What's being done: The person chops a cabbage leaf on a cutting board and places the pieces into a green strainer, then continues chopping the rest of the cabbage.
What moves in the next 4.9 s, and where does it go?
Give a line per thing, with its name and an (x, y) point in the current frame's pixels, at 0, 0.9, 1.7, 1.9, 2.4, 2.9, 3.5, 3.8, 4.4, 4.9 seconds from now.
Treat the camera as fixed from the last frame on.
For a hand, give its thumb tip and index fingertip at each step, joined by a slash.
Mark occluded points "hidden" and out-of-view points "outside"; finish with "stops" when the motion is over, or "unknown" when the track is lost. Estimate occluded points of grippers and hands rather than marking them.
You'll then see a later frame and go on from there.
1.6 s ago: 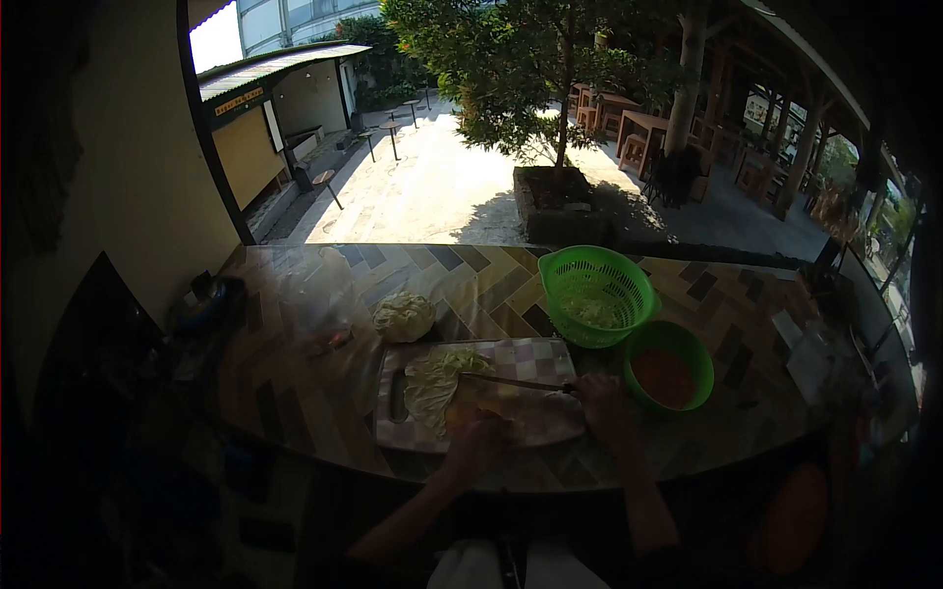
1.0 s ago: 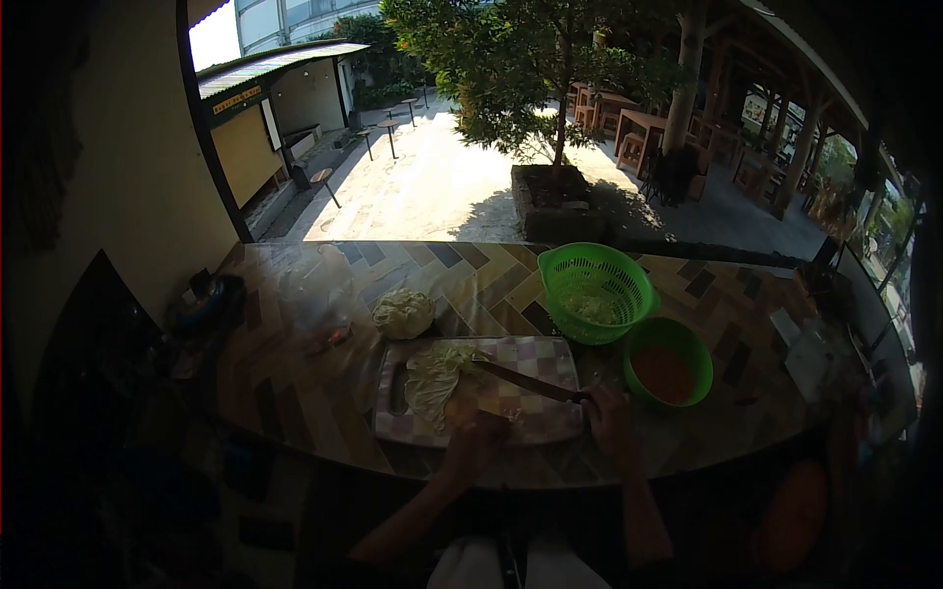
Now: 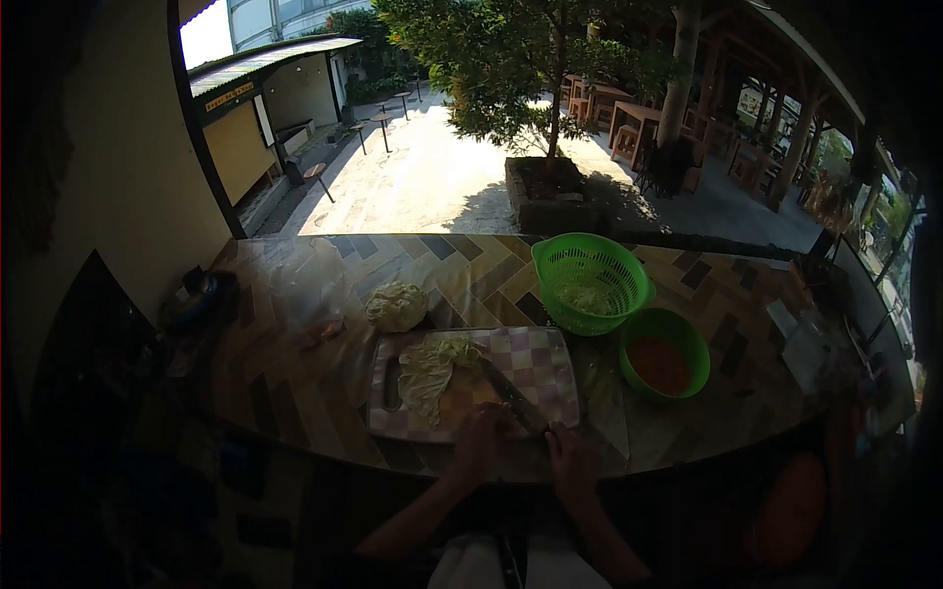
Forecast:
kitchen knife with black handle: (522, 405) (593, 291) (616, 254) (616, 255) (613, 257) (587, 288) (559, 359) (556, 375) stops
handful of chopped cabbage: (508, 412) (578, 299) (605, 294) hidden hidden hidden hidden hidden hidden hidden
left hand: (504, 422)/(510, 405) (588, 301)/(588, 300) (605, 262)/(609, 254) (610, 286)/(617, 280) (606, 289)/(616, 274) (548, 291)/(551, 282) (462, 382)/(462, 364) (461, 373)/(470, 359) (454, 351)/(456, 345) (465, 343)/(469, 328)
right hand: (550, 437)/(554, 429) (624, 336)/(628, 329) (637, 283)/(640, 278) (637, 281)/(641, 277) (635, 282)/(640, 277) (598, 335)/(608, 326) (559, 407)/(580, 395) (559, 421)/(580, 410) stops

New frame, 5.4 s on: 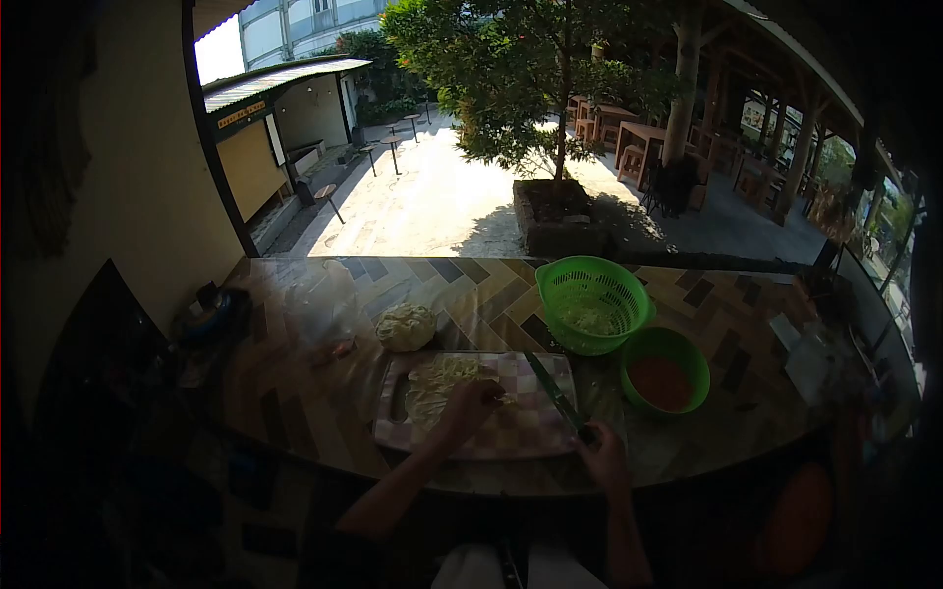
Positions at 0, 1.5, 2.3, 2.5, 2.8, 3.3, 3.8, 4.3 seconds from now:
small bunch of cabbage leaf pieces: (501, 398) (503, 395) (528, 391) (529, 384) (522, 389) (512, 397) (510, 401) (508, 404)
left hand: (498, 401)/(502, 389) (487, 399)/(504, 386) (528, 400)/(529, 393) (529, 393)/(530, 388) (508, 417)/(519, 405) (508, 407)/(518, 393) (510, 417)/(525, 400) (516, 413)/(528, 403)

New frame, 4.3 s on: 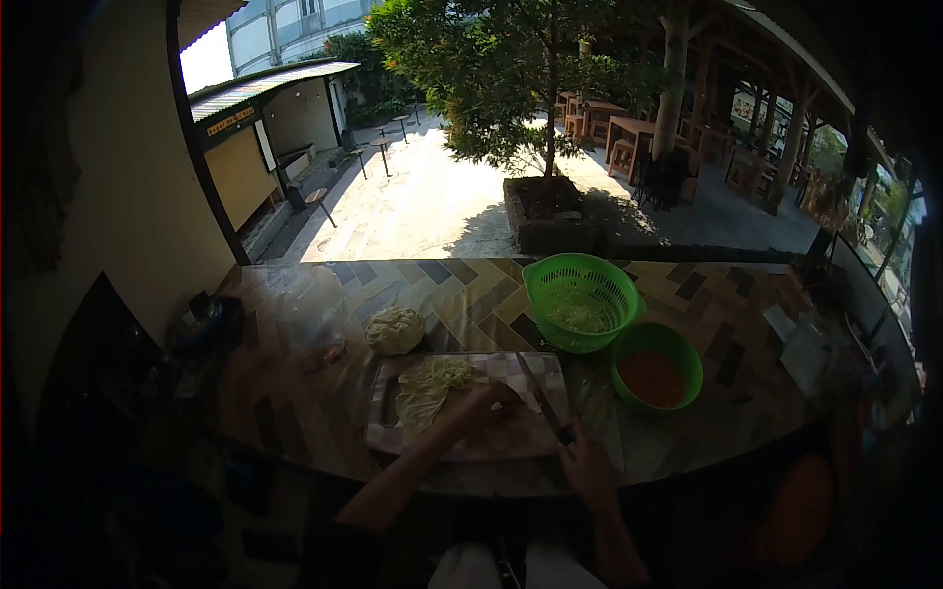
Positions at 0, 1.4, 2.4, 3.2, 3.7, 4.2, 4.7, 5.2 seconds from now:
kitchen knife with black handle: (544, 402) (566, 419) (550, 414) (543, 406) (537, 410) (530, 404) stops
small bunch of cabbage leaf pieces: (498, 405) hidden (517, 399) stops
right hand: (560, 450)/(567, 431) (602, 456)/(605, 436) (573, 456)/(581, 437) (551, 447)/(562, 435) (546, 452)/(556, 445) (542, 443)/(550, 433) (541, 450)/(549, 441) (541, 443)/(548, 434)

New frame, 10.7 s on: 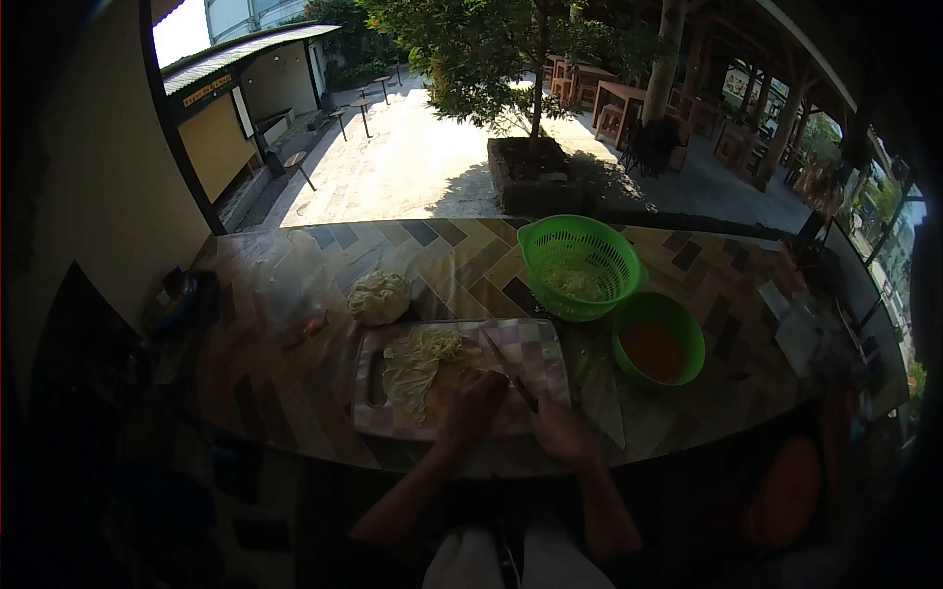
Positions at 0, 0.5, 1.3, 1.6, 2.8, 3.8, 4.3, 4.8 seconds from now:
right hand: (535, 418)/(540, 400) (536, 419)/(541, 396) (532, 442)/(535, 411) (536, 422)/(537, 396) (536, 434)/(538, 404) (526, 423)/(526, 395) (533, 431)/(533, 404) (545, 431)/(544, 406)

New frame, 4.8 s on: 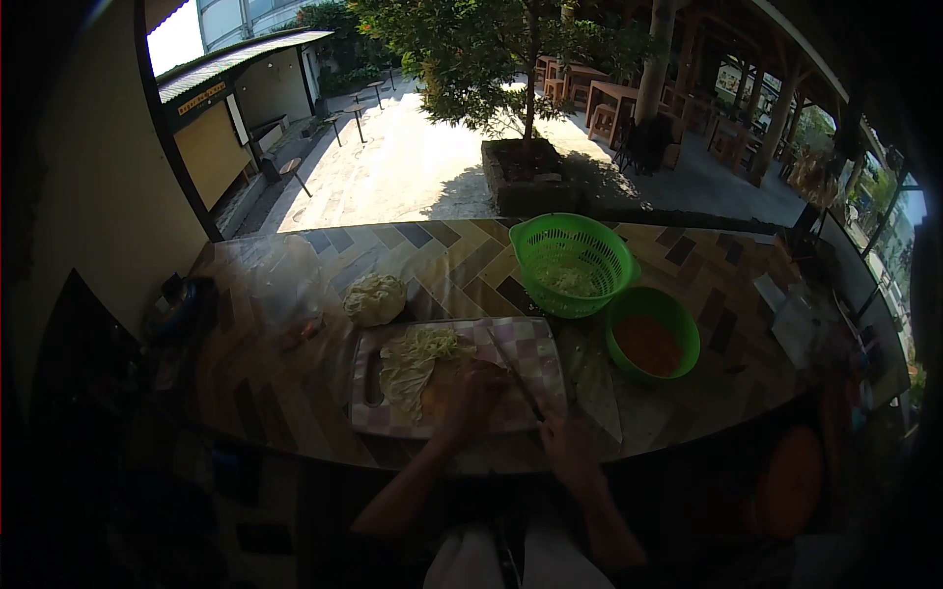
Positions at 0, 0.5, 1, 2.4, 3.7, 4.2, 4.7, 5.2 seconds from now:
kitchen knife with black handle: (519, 380) (529, 376) (524, 364) (510, 363) (513, 362) (514, 366) stops
right hand: (541, 427)/(540, 402) (557, 414)/(554, 391) (545, 399)/(542, 374) (525, 403)/(529, 379) (530, 402)/(535, 378) (527, 406)/(531, 383) (527, 414)/(534, 390) (522, 416)/(528, 394)

